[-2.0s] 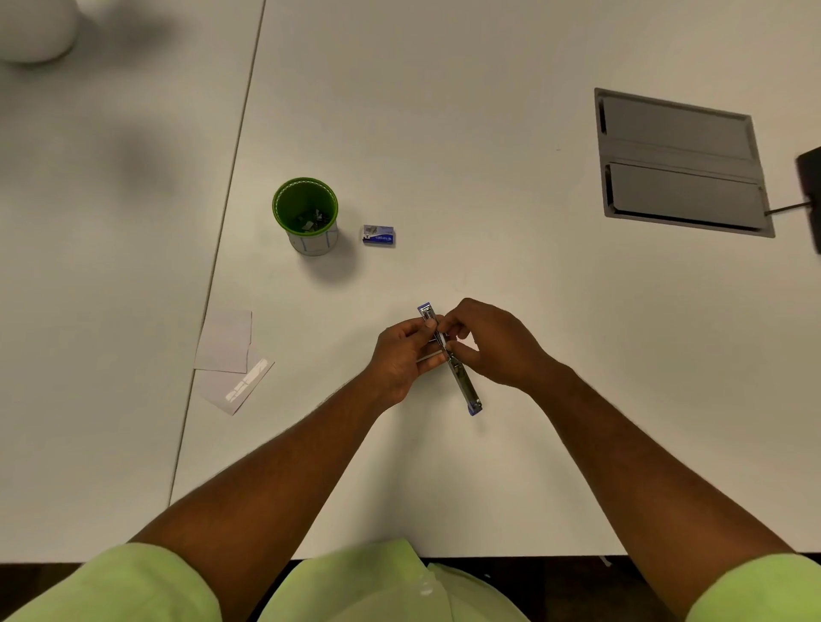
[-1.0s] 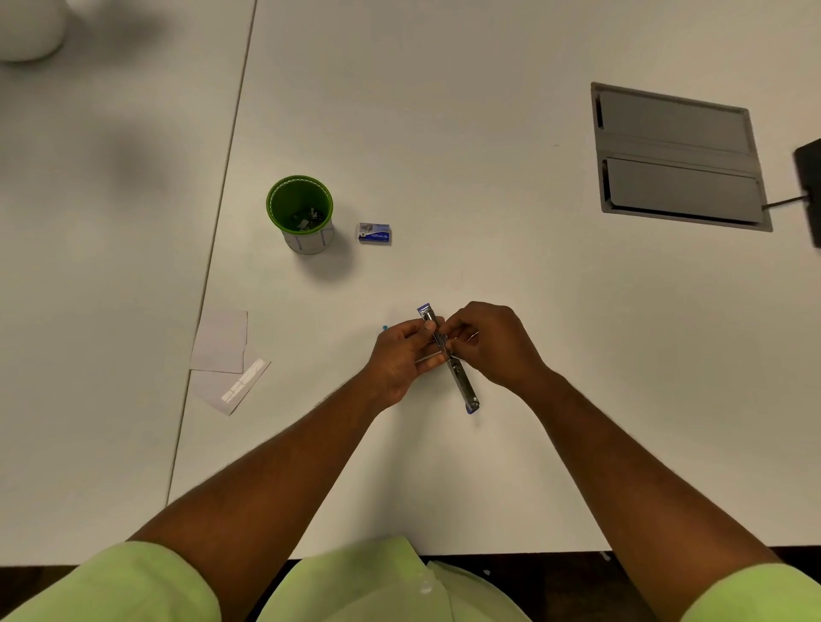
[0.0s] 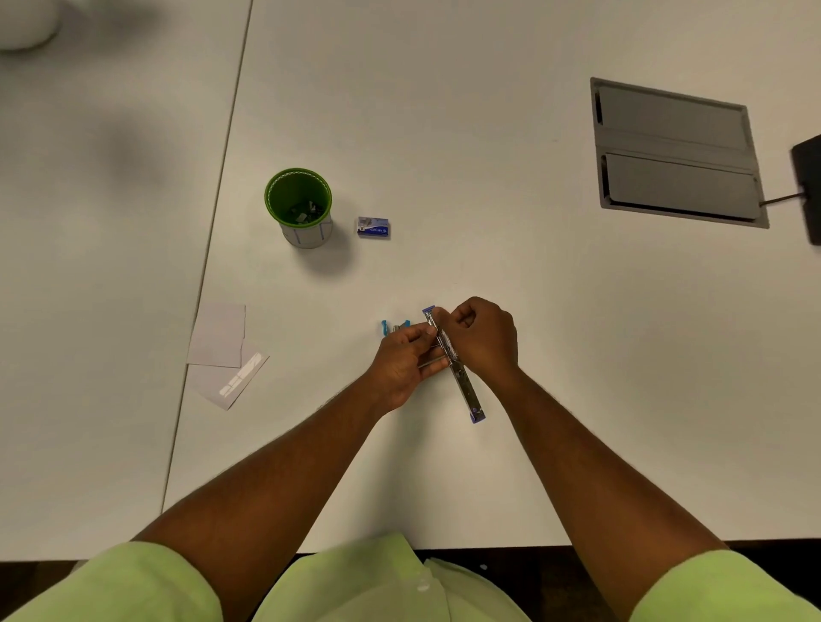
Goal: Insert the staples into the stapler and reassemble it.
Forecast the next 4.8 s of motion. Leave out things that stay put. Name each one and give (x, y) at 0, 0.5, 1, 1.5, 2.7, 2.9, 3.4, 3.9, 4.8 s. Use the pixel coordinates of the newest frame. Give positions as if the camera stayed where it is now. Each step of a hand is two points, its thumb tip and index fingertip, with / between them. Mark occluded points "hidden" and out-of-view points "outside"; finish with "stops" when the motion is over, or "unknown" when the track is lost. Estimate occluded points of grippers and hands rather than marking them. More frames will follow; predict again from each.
dark blue and metal stapler: (454, 364) (446, 359) (452, 366) (445, 371) (426, 338) (426, 342) (422, 326) (425, 326) (449, 330)
left hand: (433, 332)/(445, 331) (424, 329)/(439, 323) (434, 338)/(445, 334) (427, 341)/(440, 339) (410, 331)/(422, 325) (413, 334)/(425, 328) (431, 347)/(425, 322) (430, 342)/(426, 321) (379, 345)/(379, 325)
right hand: (436, 306)/(452, 324) (458, 353)/(451, 347) (445, 336)/(445, 336) (438, 342)/(440, 345) (461, 326)/(435, 331) (439, 330)/(433, 331) (421, 324)/(421, 298) (426, 327)/(423, 307) (434, 337)/(447, 315)

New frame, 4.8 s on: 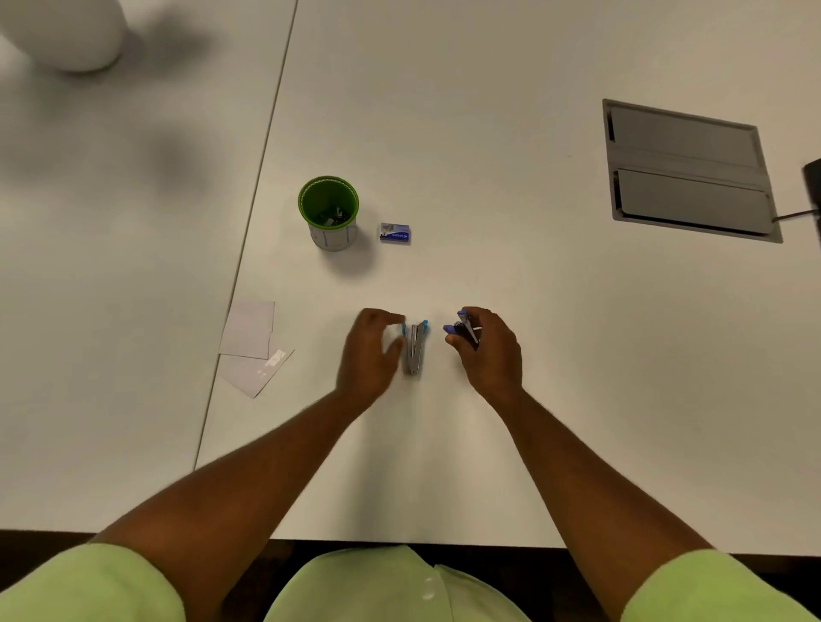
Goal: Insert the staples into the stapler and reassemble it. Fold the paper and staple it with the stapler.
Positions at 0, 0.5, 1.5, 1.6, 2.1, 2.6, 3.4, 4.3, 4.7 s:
small white paper sheet: (248, 328) (248, 328) (248, 328) (248, 328) (246, 310) (277, 286) (378, 319) (401, 320) (414, 321)
left hand: (398, 341)/(400, 321) (282, 350)/(264, 326) (254, 346)/(220, 319) (258, 344)/(227, 317) (260, 330)/(236, 307) (275, 305)/(260, 281) (376, 323)/(376, 321) (394, 317)/(390, 297) (393, 313)/(390, 309)
right hand: (451, 336)/(463, 314) (447, 338)/(463, 319) (277, 337)/(290, 304) (267, 335)/(282, 293) (270, 327)/(275, 300) (303, 301)/(308, 297) (391, 333)/(393, 330) (422, 330)/(419, 316) (414, 327)/(426, 312)

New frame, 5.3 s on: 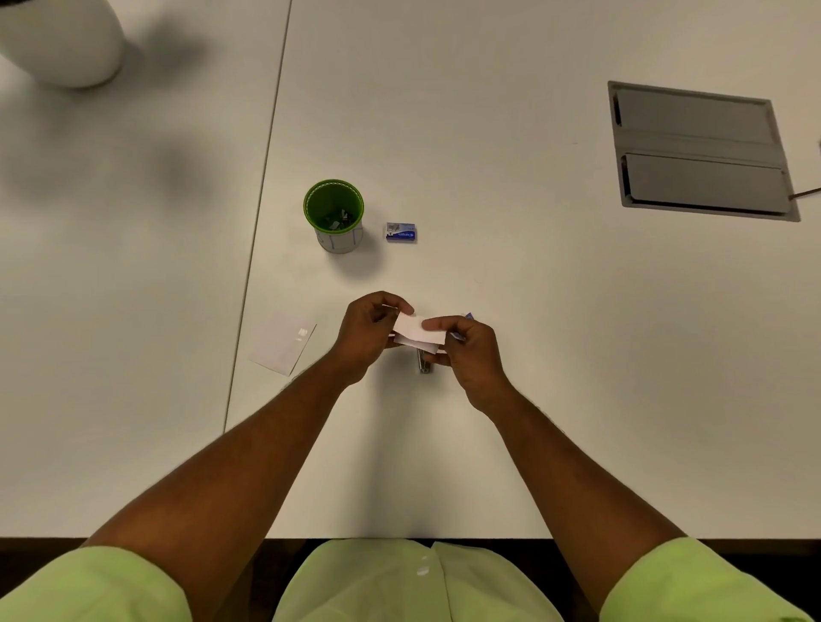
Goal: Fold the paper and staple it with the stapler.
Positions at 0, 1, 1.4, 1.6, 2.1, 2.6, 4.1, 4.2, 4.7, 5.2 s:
dark blue and metal stapler: (468, 318) (468, 318) (468, 318) (468, 318) (470, 328) (434, 328) (446, 324) (460, 319) (474, 302) (475, 303)
small white paper sheet: (418, 332) (430, 323) (422, 323) (412, 328) (412, 327) (416, 326) (413, 324) (412, 324) (410, 314) (417, 309)
left hand: (394, 319)/(409, 313) (415, 324)/(410, 324) (409, 315)/(404, 312) (400, 316)/(395, 312) (401, 313)/(398, 307) (406, 312)/(406, 304) (410, 309)/(404, 311) (411, 314)/(402, 311) (410, 314)/(405, 308) (409, 303)/(407, 296)
right hand: (434, 337)/(427, 329) (439, 325)/(452, 312) (430, 328)/(443, 319) (466, 319)/(479, 313) (466, 339)/(477, 323) (438, 336)/(429, 323) (450, 325)/(445, 329) (463, 323)/(457, 328) (468, 309)/(478, 297) (465, 306)/(486, 291)

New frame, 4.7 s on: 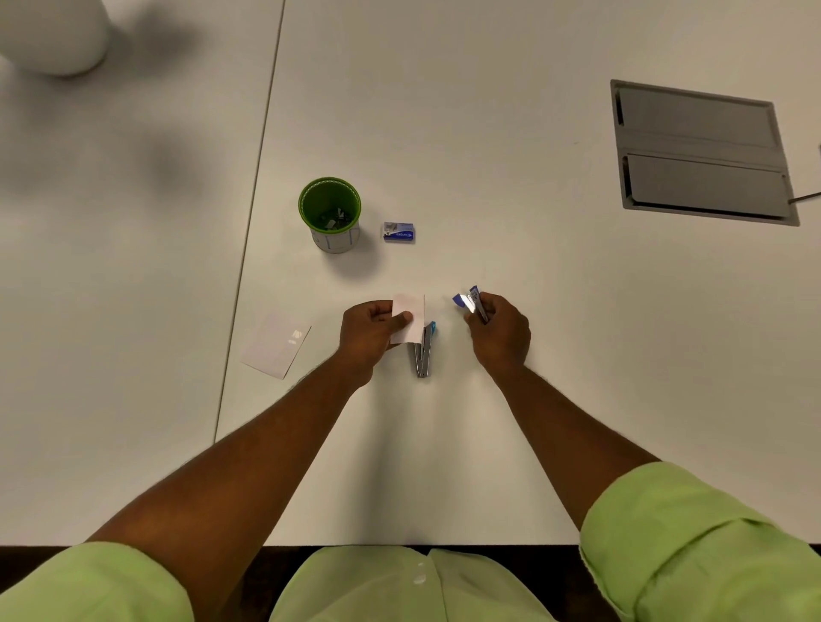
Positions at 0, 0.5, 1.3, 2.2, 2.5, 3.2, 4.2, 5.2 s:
small white paper sheet: (408, 318) (415, 313) (425, 314) (426, 318) (426, 318) (422, 325) (420, 316) (401, 309)
left hand: (408, 317)/(402, 311) (407, 306)/(404, 299) (399, 289)/(406, 300) (411, 310)/(414, 305) (410, 309)/(414, 308) (403, 306)/(408, 308) (406, 322)/(406, 319) (385, 305)/(389, 307)
right hand: (467, 312)/(477, 300) (464, 309)/(485, 294) (438, 315)/(441, 306) (432, 317)/(431, 315) (434, 309)/(433, 312) (444, 312)/(432, 315) (437, 326)/(434, 310) (420, 316)/(426, 306)

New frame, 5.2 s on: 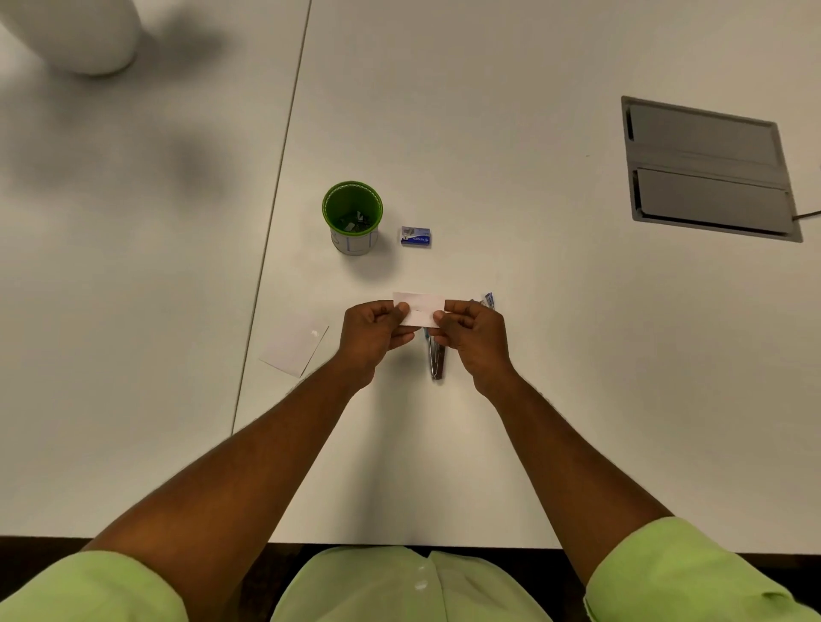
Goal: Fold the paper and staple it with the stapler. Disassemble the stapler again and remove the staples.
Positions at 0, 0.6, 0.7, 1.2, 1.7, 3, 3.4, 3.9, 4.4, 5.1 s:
light blue and metal stapler: (436, 355) (436, 355) (436, 355) (436, 355) (436, 355) (436, 355) (434, 355) (437, 343) (435, 333) (435, 331)
small white paper sheet: (419, 310) (382, 217) (370, 205) (347, 206) (345, 208) (351, 213) stops
left hand: (404, 307)/(408, 308) (335, 285)/(314, 260) (331, 283)/(304, 252) (333, 283)/(309, 248) (333, 283)/(310, 248) (407, 332)/(408, 322) (421, 346)/(421, 336) (424, 320)/(437, 323) (425, 321)/(445, 326) (415, 311)/(435, 309)
right hand: (438, 318)/(444, 309) (414, 225)/(413, 212) (404, 207)/(402, 197) (361, 190)/(354, 191) (367, 188)/(363, 192) (445, 335)/(451, 323) (442, 347)/(446, 329) (438, 336)/(445, 318) (434, 331)/(442, 317) (440, 328)/(451, 317)

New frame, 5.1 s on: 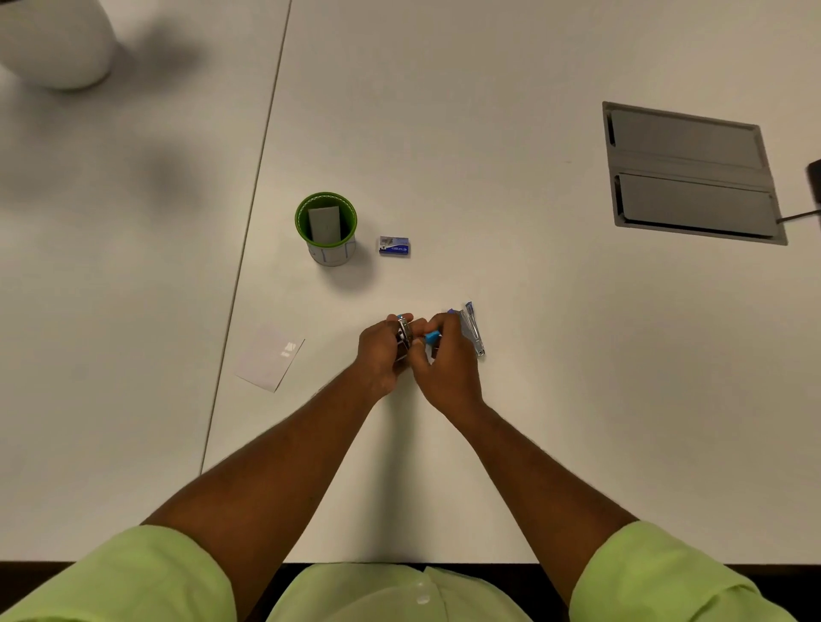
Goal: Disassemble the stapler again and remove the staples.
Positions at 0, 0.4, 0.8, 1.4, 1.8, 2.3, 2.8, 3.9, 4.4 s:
light blue and metal stapler: (413, 342) (415, 351) (418, 360) (423, 367) (419, 369) stops
right hand: (415, 340)/(426, 329) (431, 362)/(438, 359) (429, 356)/(433, 353) (410, 324)/(413, 331) (407, 325)/(410, 331) (409, 327)/(413, 329) (416, 340)/(416, 325) (423, 321)/(429, 332) (415, 319)/(427, 340)

